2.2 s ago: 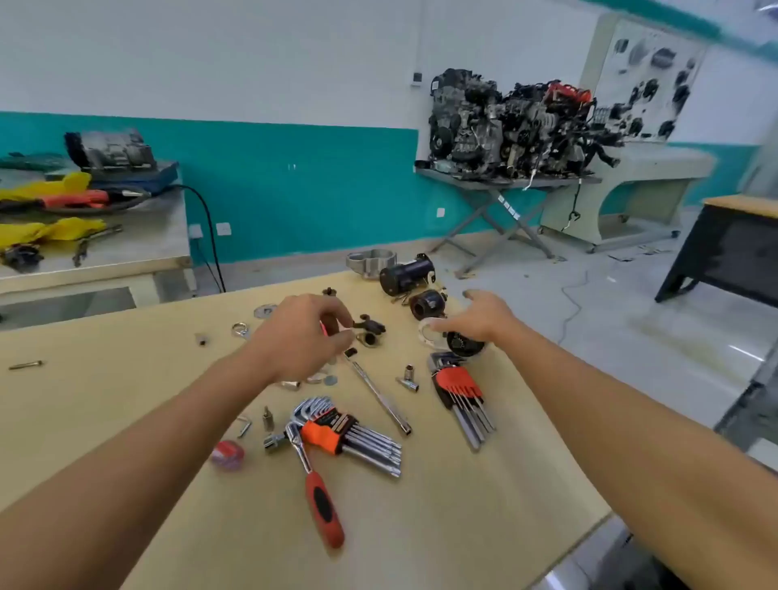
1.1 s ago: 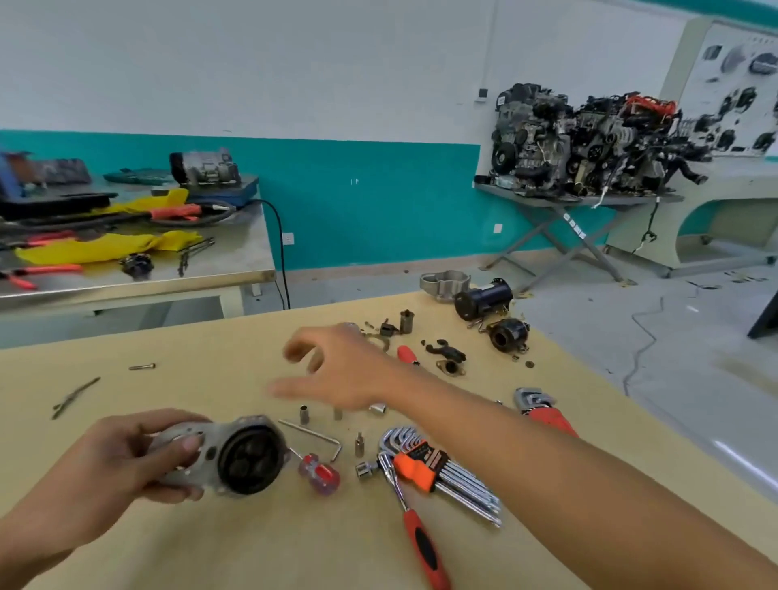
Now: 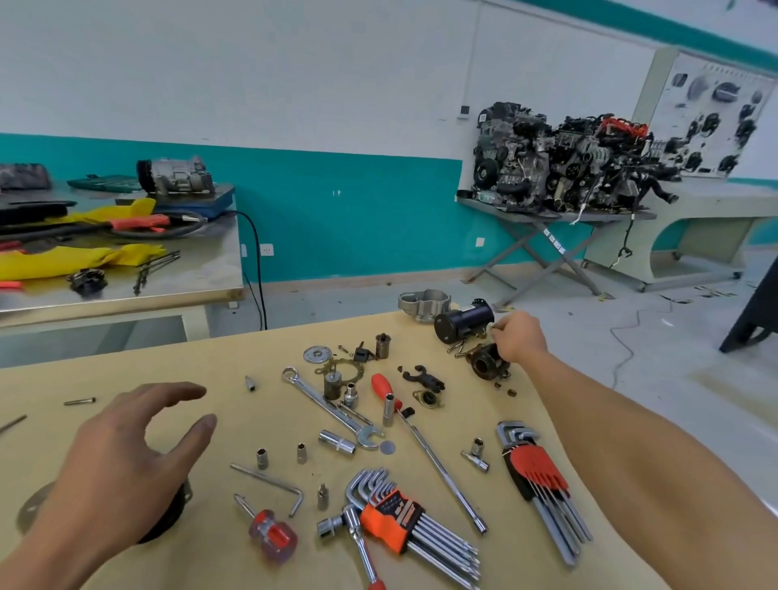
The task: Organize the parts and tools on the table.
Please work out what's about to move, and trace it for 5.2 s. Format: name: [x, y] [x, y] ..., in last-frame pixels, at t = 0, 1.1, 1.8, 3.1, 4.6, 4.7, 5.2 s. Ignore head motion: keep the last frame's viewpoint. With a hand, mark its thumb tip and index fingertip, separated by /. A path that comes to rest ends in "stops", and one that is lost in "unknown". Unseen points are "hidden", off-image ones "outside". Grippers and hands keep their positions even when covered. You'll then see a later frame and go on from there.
pale plastic fork lever: hidden [318, 447] [216, 512] stops
small brown cylindrical plunger: hidden [234, 571] outside hidden hidden hidden hidden
black solenoid with copper terminals: [489, 361] [489, 361] [489, 361] [252, 425] hidden hidden hidden
left hand: [216, 423]/[211, 403] [301, 474]/[311, 493] outside/[81, 579] [276, 449]/[275, 420] [437, 369]/[448, 363] [436, 370]/[448, 366] [459, 366]/[463, 362]
right hand: [493, 331]/[495, 334] [314, 422]/[306, 437] [248, 446]/[265, 410] [234, 501]/[213, 410] [483, 369]/[510, 367] [478, 370]/[499, 368] [483, 366]/[491, 380]

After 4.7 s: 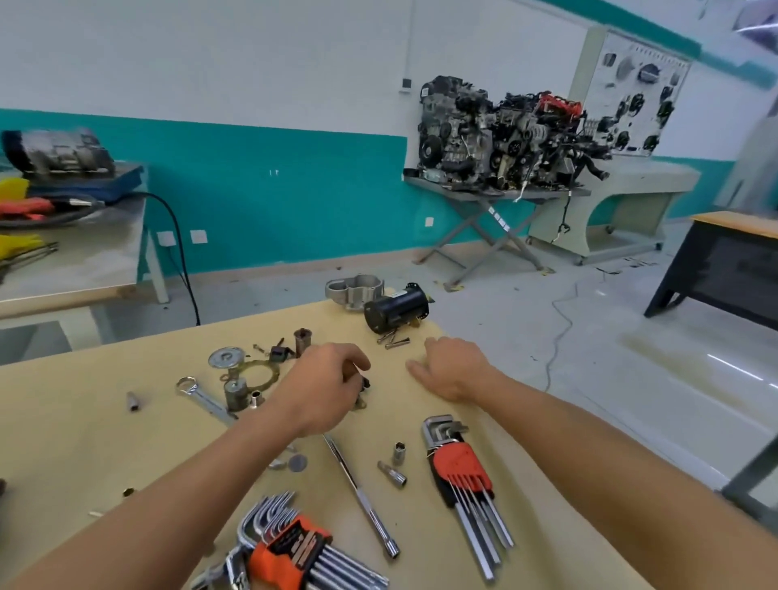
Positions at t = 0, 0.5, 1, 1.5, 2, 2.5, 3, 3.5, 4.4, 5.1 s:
handful of small screws and nuts: hidden hidden hidden [334, 392] [343, 393] [334, 397] [349, 398] [337, 397] outside outside
long steel bolts: [395, 343] [395, 343] [395, 343] [395, 343] [392, 344] [390, 345] [397, 347] [417, 381] [416, 398] outside
left hand: [354, 369]/[368, 363] [376, 363]/[381, 358] [343, 346]/[353, 342] [334, 364]/[369, 365] [335, 370]/[370, 373] [336, 374]/[371, 379] [349, 374]/[384, 380] [340, 369]/[374, 372] [27, 436]/[49, 449] outside
right hand: [409, 361]/[433, 356] [414, 356]/[424, 370] [315, 339]/[349, 371] [426, 382]/[427, 371] [364, 357]/[356, 352] [408, 342]/[379, 334] [413, 344]/[405, 346] [408, 379]/[416, 377] [400, 390]/[409, 392] outside

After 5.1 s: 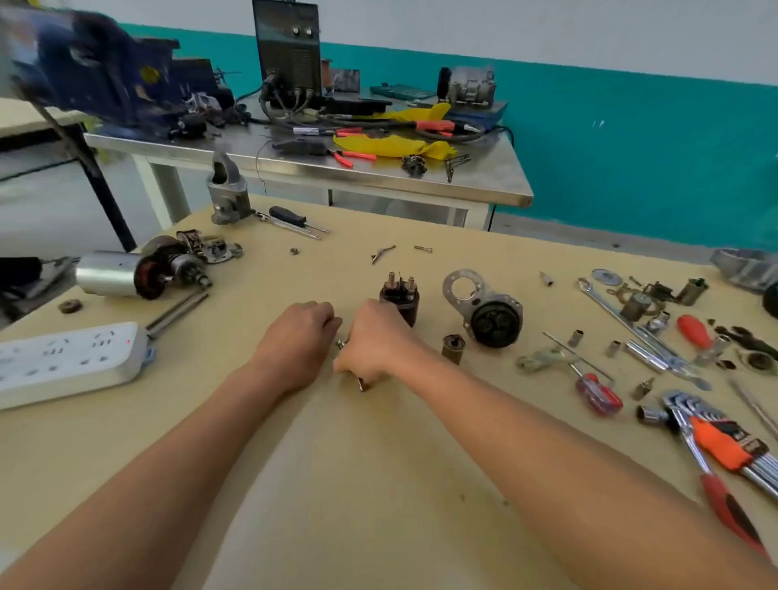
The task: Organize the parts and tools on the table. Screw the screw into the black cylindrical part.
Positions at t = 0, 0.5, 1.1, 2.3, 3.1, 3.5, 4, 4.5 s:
handful of small screws and nuts: [427, 329] [320, 349] [330, 355] stops
long steel bolts: [360, 382] [344, 347] stops
grey cast metal housing: [746, 268] [746, 268] [746, 268] [769, 271] [733, 203] [419, 309] [394, 383] [425, 366]
black cylindrical motor body: [771, 300] [771, 300] [771, 300] [771, 319] outside [746, 328] [527, 371] [524, 419]
left hand: [332, 316]/[325, 333] [304, 308]/[328, 307] [361, 256]/[380, 277] [718, 269]/[729, 258] [673, 228]/[680, 213] [399, 347]/[389, 343] [385, 424]/[376, 414] [618, 415]/[598, 348]
right hand: [341, 363]/[359, 352] [358, 350]/[364, 339] [640, 337]/[637, 334] outside outside [716, 348]/outside [514, 389]/[529, 324] [519, 421]/[538, 372]

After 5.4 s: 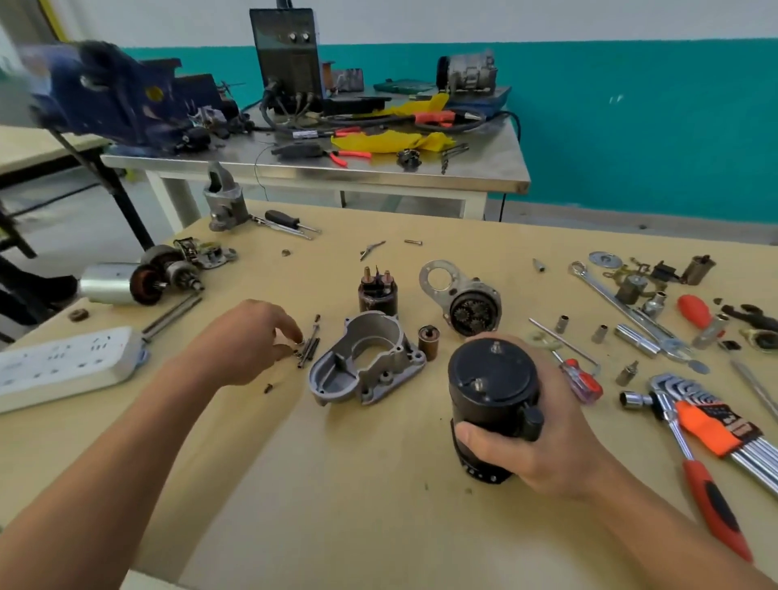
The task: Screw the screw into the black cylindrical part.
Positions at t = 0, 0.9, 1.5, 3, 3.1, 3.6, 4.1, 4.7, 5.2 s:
small silver nut: hidden hidden [475, 392] [493, 370] stops
left hand: [290, 348]/[303, 340] [297, 360]/[306, 359] [472, 402]/[499, 389] [440, 365]/[462, 339] [444, 354]/[458, 333] [285, 356]/[297, 342] [305, 362]/[316, 360] [515, 348]/[526, 343] [521, 336]/[526, 330]
right hand: [459, 428]/[471, 344] [459, 426]/[465, 355] [457, 422]/[461, 350] [467, 414]/[483, 344] stops

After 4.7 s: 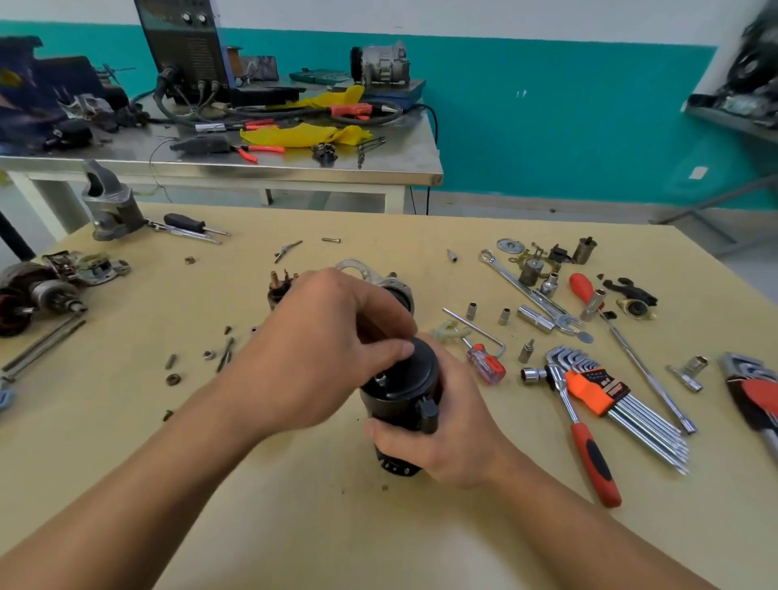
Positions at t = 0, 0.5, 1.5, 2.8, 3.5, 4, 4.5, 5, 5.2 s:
black cylindrical motor body: [400, 401] [399, 401] [399, 398] [416, 420] [447, 450] stops
red-handled ratchet wrench: [582, 432] [582, 432] [582, 432] [582, 432] [559, 386] [619, 330] [608, 319] [598, 315] [589, 308]
short chrome socket: [531, 376] [531, 376] [531, 376] [531, 376] [531, 376] [563, 279] [520, 291] [490, 299] [490, 299]
short chrome socket: [470, 311] [470, 311] [470, 311] [470, 311] [470, 311] [470, 311] [470, 311] [476, 306] [490, 298]
left hand: [409, 346]/[417, 340] [415, 333]/[418, 327] [425, 335]/[410, 285] [427, 436]/[426, 378] [508, 347]/[501, 325] [554, 282]/[550, 287] [487, 282]/[475, 269] [477, 310]/[466, 287] [480, 302]/[477, 299]
right hand: [371, 414]/[382, 351] [372, 409]/[384, 345] [372, 408]/[384, 343] [391, 456]/[433, 396] [570, 400]/[572, 412] [582, 306]/[584, 267] [594, 306]/[600, 273] [583, 312]/[588, 275] [572, 314]/[577, 275]

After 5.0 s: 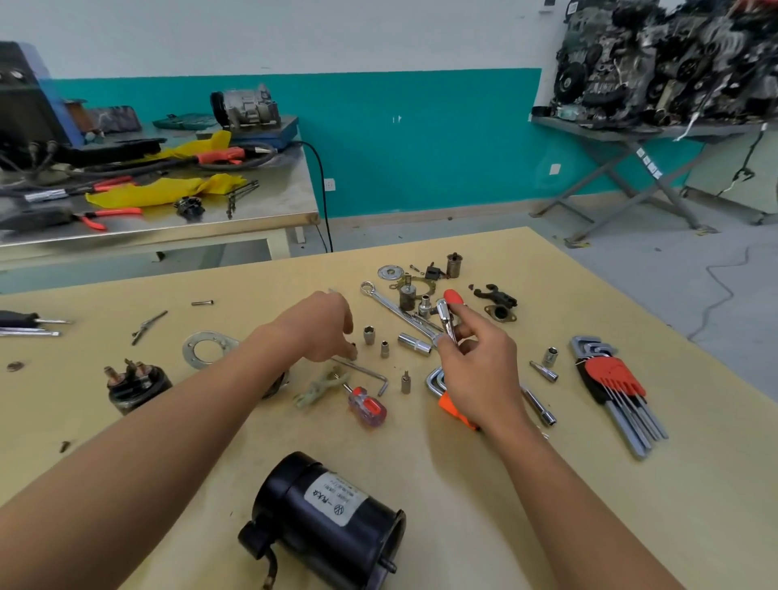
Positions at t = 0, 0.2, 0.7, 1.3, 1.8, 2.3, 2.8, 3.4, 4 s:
black cylindrical motor body: [326, 519] [326, 519] [326, 519] [326, 519] [335, 526] [294, 431] [295, 434] [318, 433] [312, 440]
red-handled ratchet wrench: [452, 338] [441, 334] [413, 334] [396, 345] [380, 498] [344, 432] [374, 430] [350, 353] [349, 360]
short chrome socket: [353, 348] [354, 343] [362, 316] [334, 337] [264, 477] [214, 412] [237, 425] [229, 423] [233, 417]
left hand: [359, 350]/[347, 327] [360, 341]/[358, 338] [365, 316]/[377, 318] [362, 323]/[371, 328] [319, 510]/[304, 500] [292, 438]/[241, 365] [328, 438]/[304, 344] [359, 420]/[349, 367] [350, 407]/[346, 384]
right hand: [445, 335]/[442, 299] [434, 340]/[432, 302] [401, 335]/[398, 299] [384, 347]/[387, 298] [284, 490]/[340, 474] [273, 424]/[301, 383] [322, 408]/[325, 410] [344, 353]/[351, 350] [337, 379]/[357, 364]

